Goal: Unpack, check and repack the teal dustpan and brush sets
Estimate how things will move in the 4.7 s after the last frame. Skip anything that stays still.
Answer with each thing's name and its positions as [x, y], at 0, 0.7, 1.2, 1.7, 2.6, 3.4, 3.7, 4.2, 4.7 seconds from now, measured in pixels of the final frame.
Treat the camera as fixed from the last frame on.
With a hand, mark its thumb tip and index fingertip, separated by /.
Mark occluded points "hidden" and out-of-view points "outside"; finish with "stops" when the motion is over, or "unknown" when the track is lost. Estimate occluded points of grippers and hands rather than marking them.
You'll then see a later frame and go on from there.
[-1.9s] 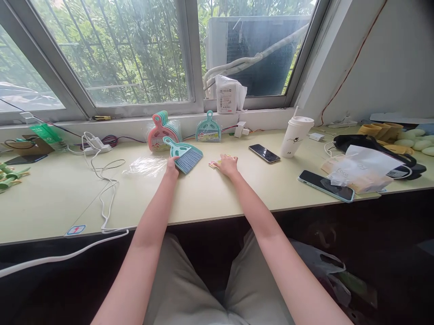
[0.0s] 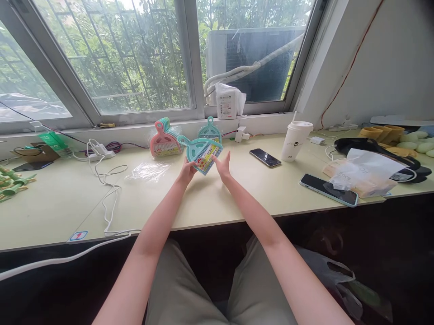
teal dustpan and brush set: [203, 153] [212, 155] [209, 158] [209, 165] [212, 156] [210, 148] stops
colorful label card: [207, 157] [215, 158] [213, 160] [213, 165] [216, 159] [213, 154] stops
clear plastic bag: [149, 172] [151, 173] [167, 173] [168, 171] [175, 150] [194, 140] [202, 141] [205, 142] [207, 146]
left hand: [198, 165]/[194, 151] [178, 167]/[180, 165] [184, 170]/[182, 167] [179, 170]/[181, 170] [185, 158]/[186, 158] [195, 151]/[197, 148] [204, 156]/[206, 152] [202, 155]/[209, 154] [206, 157]/[208, 153]
right hand: [212, 155]/[222, 149] [214, 160]/[216, 158] [213, 162]/[213, 160] [213, 167]/[212, 163] [213, 161]/[215, 159] [211, 155]/[214, 154] [212, 155]/[216, 153] stops

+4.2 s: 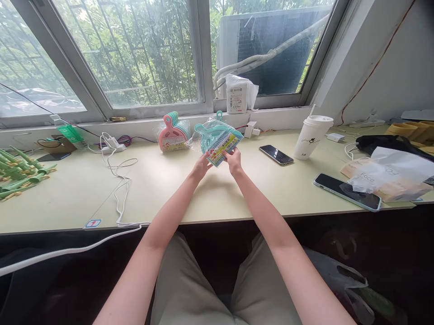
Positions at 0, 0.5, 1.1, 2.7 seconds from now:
teal dustpan and brush set: [220, 141] [219, 143] [209, 143] [221, 140]
colorful label card: [224, 148] [223, 149] [213, 149] [220, 150]
clear plastic bag: [213, 136] [215, 141] [209, 144] [221, 142]
left hand: [210, 150]/[216, 149] [214, 152]/[216, 148] [201, 154]/[204, 149] unknown
right hand: [221, 149]/[226, 147] [221, 150]/[226, 148] [232, 145]/[229, 147] [234, 151]/[236, 146]

